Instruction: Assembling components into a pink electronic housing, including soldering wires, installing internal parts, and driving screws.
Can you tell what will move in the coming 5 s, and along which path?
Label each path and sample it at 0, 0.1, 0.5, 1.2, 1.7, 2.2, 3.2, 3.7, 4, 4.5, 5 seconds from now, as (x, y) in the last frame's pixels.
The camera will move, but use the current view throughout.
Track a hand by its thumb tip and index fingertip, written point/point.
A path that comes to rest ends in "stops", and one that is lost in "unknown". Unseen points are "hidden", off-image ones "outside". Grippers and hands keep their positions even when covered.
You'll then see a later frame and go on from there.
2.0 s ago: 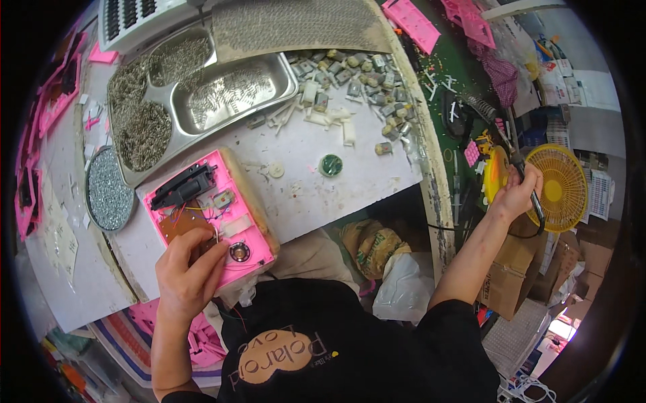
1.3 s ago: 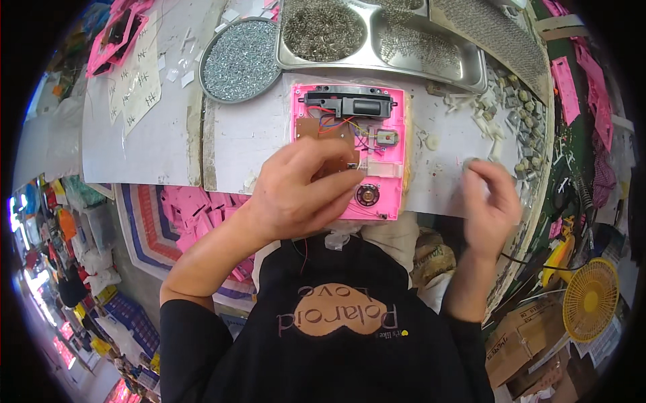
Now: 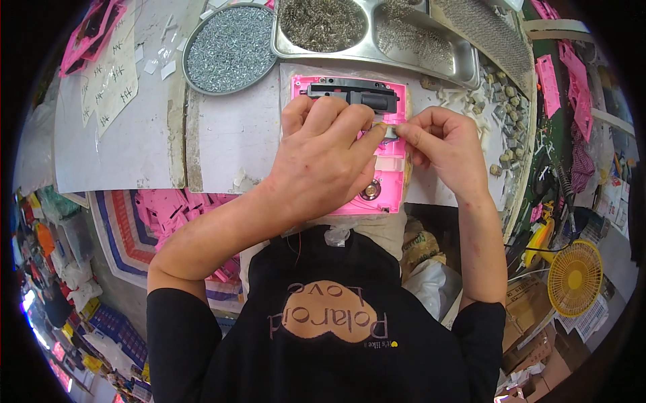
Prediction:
pink back cover: (548, 85) (548, 85) (548, 85) (565, 93) (389, 107) (350, 144) stops
left hand: (366, 155)/(384, 132) (366, 155)/(382, 133) (359, 153)/(368, 138) (389, 114)/(398, 101) (384, 146)/(351, 66) (326, 166)/(286, 99) (224, 65)/(217, 62) (298, 109)/(284, 106) (297, 106)/(276, 106) (293, 101)/(276, 103) (309, 108)/(284, 96)
right hand: (400, 126)/(404, 135) (397, 128)/(401, 136) (394, 134)/(404, 135) (569, 114)/(571, 104) (455, 180)/(463, 119) (387, 183)/(393, 142) (292, 67)/(299, 57) (243, 13)/outside (397, 62)/(398, 60) (421, 108)/(422, 99) (416, 126)/(421, 115)

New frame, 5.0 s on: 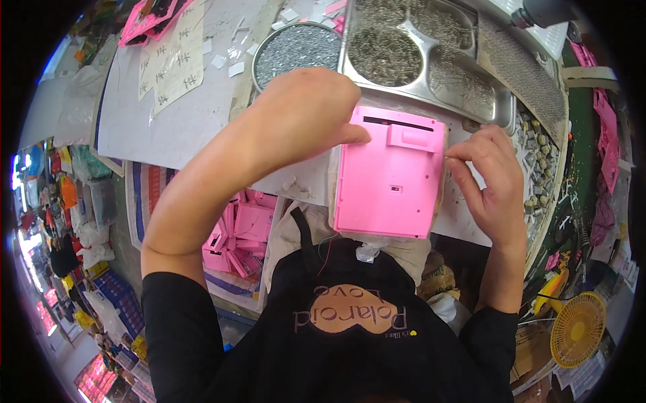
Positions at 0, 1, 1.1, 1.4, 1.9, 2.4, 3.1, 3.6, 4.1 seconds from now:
gray electric screwdriver: (546, 11) (546, 11) hidden hidden hidden hidden hidden hidden (556, 236)
left hand: (361, 133)/(341, 119) (426, 115)/(421, 107) (422, 111)/(417, 107) (421, 109)/(416, 109) (287, 75)/(280, 72) (300, 70)/(297, 63) (298, 80)/(293, 72) (318, 97)/(316, 93) (404, 214)/(406, 200)
right hand: (451, 164)/(457, 155) (470, 171)/(470, 164) (479, 180)/(476, 171) (479, 183)/(473, 173) (417, 181)/(419, 169) (467, 184)/(471, 170) (557, 121)/(561, 102) unknown

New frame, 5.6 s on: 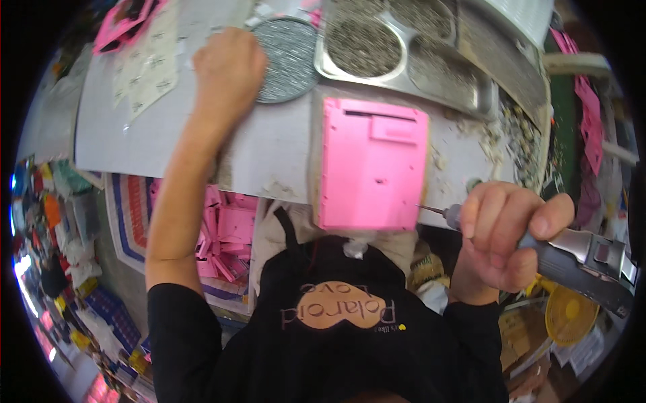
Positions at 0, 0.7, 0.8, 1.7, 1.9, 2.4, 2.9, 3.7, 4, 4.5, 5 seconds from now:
pink housing with circuit board: (373, 165) (374, 164) (374, 165) (375, 162) (374, 158) (376, 158) (374, 159) (358, 162) stops
pink back cover: (373, 163) (374, 162) (375, 163) (375, 159) (374, 155) (376, 155) (374, 156) (357, 161) stops
gray electric screwdriver: (550, 252) (487, 315) (521, 285) (516, 236) (537, 187) (522, 88) (531, 76) (468, 56) (422, 41) (424, 44) (426, 75)
left hand: (263, 49)/(255, 49) (388, 196)/(383, 192) (388, 197)/(384, 192) (389, 201)/(383, 195) (387, 202)/(379, 197) (388, 205)/(386, 196) (391, 205)/(390, 196) (292, 86)/(285, 73) (282, 78)/(279, 71) (293, 65)/(286, 66) (316, 107)/(310, 102)
right hand: (514, 276)/(542, 226) (422, 285)/(449, 272) (443, 279)/(469, 264) (432, 210)/(457, 193) (458, 189)/(484, 169) (459, 100)/(466, 72) (475, 114)/(483, 79) (409, 79)/(410, 36) (347, 54)/(360, 28) (315, 86)/(333, 61) (331, 117)/(343, 79)

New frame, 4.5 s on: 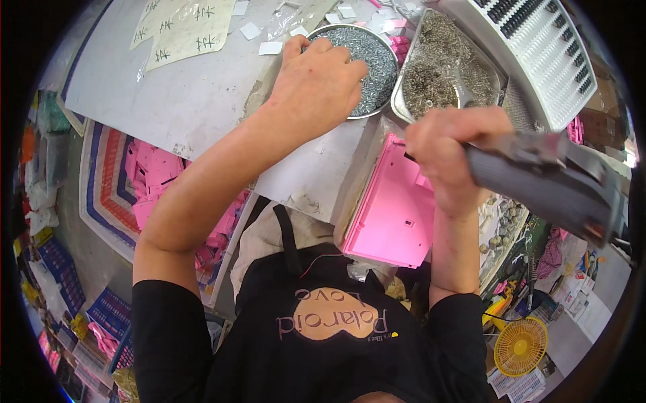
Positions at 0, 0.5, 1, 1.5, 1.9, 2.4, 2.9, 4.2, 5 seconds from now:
pink housing with circuit board: (397, 204) (397, 204) (397, 204) (397, 204) (397, 204) (401, 208) (404, 203) (398, 204) (177, 214)
pink back cover: (399, 204) (399, 204) (399, 204) (399, 204) (399, 204) (402, 208) (405, 204) (400, 204) (176, 212)
gray electric screwdriver: (525, 173) (528, 213) (530, 288) (454, 331) (488, 343) (464, 365) (408, 376) (508, 313) (575, 240)
left hand: (357, 84)/(348, 82) (375, 140)/(372, 134) (378, 193)/(383, 184) (353, 77)/(342, 75) (357, 224)/(361, 220) (354, 246)/(380, 230) (355, 228)/(386, 217) (427, 188)/(445, 165) (165, 221)/(164, 229)
right hand: (426, 150)/(448, 134) (455, 201)/(466, 169) (484, 303)/(505, 247) (362, 279)/(389, 266) (427, 336)/(464, 300) (408, 346)/(436, 320) (346, 313)/(367, 306) (475, 281)/(486, 271) (555, 219)/(565, 200)

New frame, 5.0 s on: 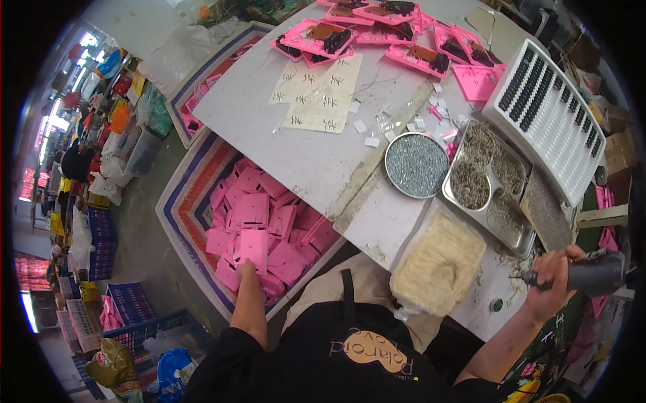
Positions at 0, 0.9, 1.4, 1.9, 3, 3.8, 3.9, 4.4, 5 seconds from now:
gray electric screwdriver: (583, 274) (585, 190) stops
pink housing with circuit board: (319, 38) (324, 71) (444, 286) (451, 259) (444, 262) (445, 261) (444, 259) (437, 266) (437, 264)
left hand: (240, 251)/(235, 257) (276, 95)/(289, 85) (486, 241)/(487, 235) (410, 294)/(415, 284) (420, 316)/(438, 308) (384, 299)/(391, 292) (389, 294)/(398, 287) (384, 295)/(388, 288) (383, 294)/(388, 287)
right hand: (563, 261)/(571, 245) (553, 293)/(555, 280) (485, 262)/(468, 249) (479, 257)/(485, 264) (423, 345)/(432, 318) (399, 298)/(408, 287) (401, 298)/(409, 288) (571, 119)/(573, 116) (626, 178)/(626, 172)

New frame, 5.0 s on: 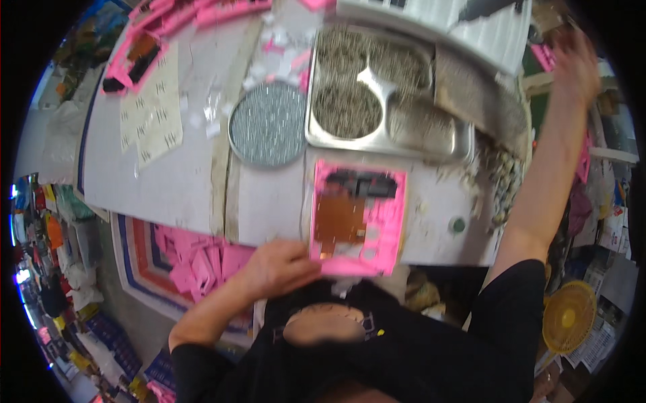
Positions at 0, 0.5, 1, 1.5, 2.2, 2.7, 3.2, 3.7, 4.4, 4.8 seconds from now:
white plastic button piece: hidden hidden hidden (462, 191) (429, 247) (371, 285) (426, 276) (444, 255) (393, 242) (386, 238)
small metal spring: hidden hidden hidden hidden hidden (359, 283) (410, 282) (429, 253) (375, 233) (371, 233)
left hand: (315, 276)/(315, 268) (314, 269)/(316, 263) (313, 273)/(313, 264) (385, 188)/(385, 182) (398, 241)/(406, 233) (355, 287)/(362, 280) (374, 251)/(380, 238) (375, 246)/(383, 240) (352, 222)/(349, 220) (356, 220)/(351, 219)

